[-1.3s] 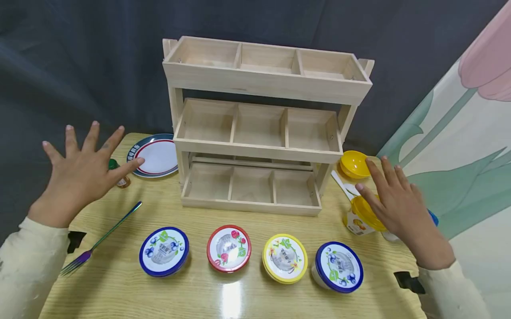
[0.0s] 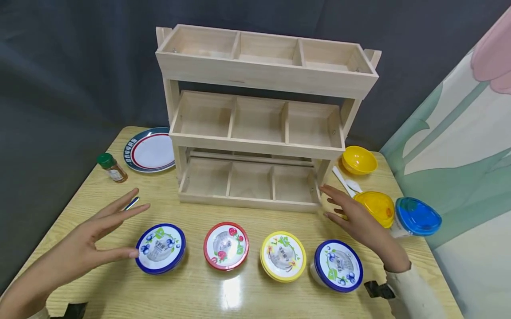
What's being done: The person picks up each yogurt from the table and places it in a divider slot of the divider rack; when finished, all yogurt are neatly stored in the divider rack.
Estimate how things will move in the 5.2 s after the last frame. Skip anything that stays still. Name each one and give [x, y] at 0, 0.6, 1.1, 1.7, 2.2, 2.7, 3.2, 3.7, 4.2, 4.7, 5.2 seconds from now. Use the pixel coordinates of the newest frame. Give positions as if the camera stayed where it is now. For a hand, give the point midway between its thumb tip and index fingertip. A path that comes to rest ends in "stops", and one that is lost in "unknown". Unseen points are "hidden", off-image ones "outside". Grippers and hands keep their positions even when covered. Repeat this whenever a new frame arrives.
yogurt tub with dark blue rimmed lid: [161, 248] [161, 248] [160, 247] [160, 247] [163, 240] [164, 225] [176, 189] [190, 152] [193, 120] [195, 112] [198, 112]
left hand: [148, 229] [160, 257] [162, 261] [162, 258] [163, 255] [161, 243] [173, 212] [189, 174] [195, 139] [200, 128] [202, 123]

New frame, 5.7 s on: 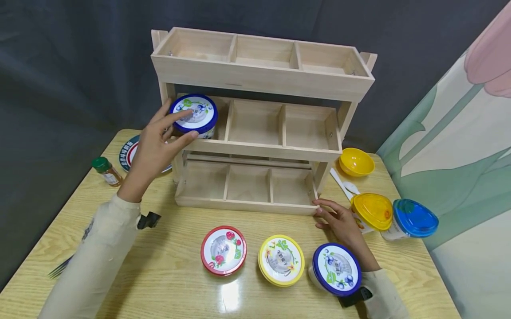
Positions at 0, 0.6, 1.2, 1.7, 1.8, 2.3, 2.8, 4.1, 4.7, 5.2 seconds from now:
yogurt tub with red rimmed lid: [224, 250] [224, 250] [224, 250] [224, 250] [224, 250] [224, 250] [224, 250] [226, 256] [235, 242] [244, 210]
left hand: [199, 123] [179, 137] [197, 210] [208, 244] [211, 248] [216, 262] [222, 266] [221, 271] [229, 261] [235, 230]

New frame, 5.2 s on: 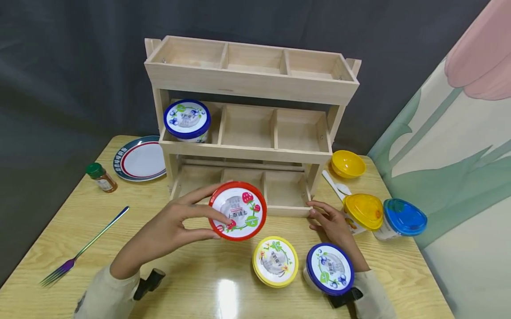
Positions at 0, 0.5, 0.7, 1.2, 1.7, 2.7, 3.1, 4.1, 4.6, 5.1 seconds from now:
yogurt tub with red rimmed lid: [237, 211] [242, 174] [245, 163] [250, 129] [250, 121] [247, 127] stops
left hand: [228, 231] [236, 196] [239, 183] [248, 149] [254, 138] [251, 138] [252, 136] [264, 238] [276, 269] [278, 277]

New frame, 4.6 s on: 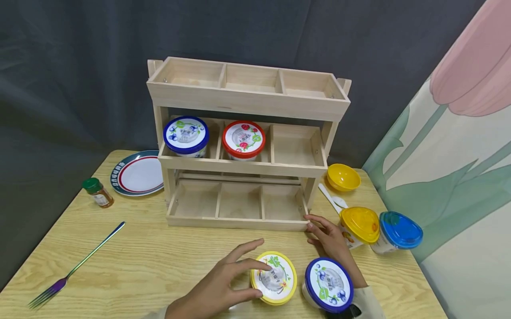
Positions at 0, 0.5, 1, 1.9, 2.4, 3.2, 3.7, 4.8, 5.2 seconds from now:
yogurt tub with yellow rimmed lid: [274, 277] [273, 277] [274, 276] [240, 234] [215, 205] [194, 193] stops
left hand: [274, 283] [276, 291] [275, 291] [239, 251] [216, 220] [198, 203] stops

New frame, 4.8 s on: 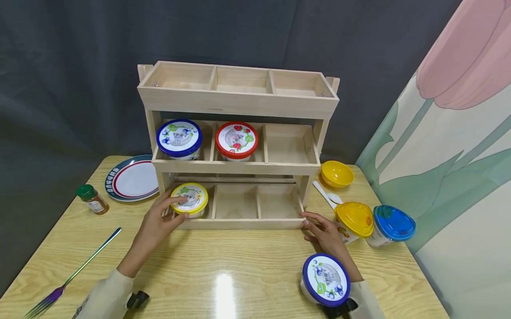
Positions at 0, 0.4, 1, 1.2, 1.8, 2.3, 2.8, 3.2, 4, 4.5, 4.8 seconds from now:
yogurt tub with dark blue rimmed lid: [326, 280] [326, 280] [326, 280] [326, 280] [326, 280] [326, 280] [325, 279] [326, 279] [324, 267] [321, 242] [317, 216]
left hand: [193, 208] [192, 207] [183, 216] [178, 218] stops
right hand: [309, 217] [310, 216] [318, 216] [321, 222] [325, 254] [328, 274] [328, 286] [329, 286] [330, 278] [329, 257] [324, 233]

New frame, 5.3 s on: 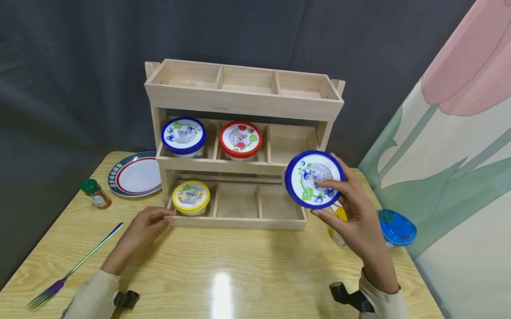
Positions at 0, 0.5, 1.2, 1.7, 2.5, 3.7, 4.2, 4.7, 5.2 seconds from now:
yogurt tub with dark blue rimmed lid: [315, 180] [314, 147] [302, 143] stops
right hand: [321, 197] [320, 163] [308, 154] [304, 153] [308, 205] [417, 234] [413, 233] [402, 231] [404, 237]

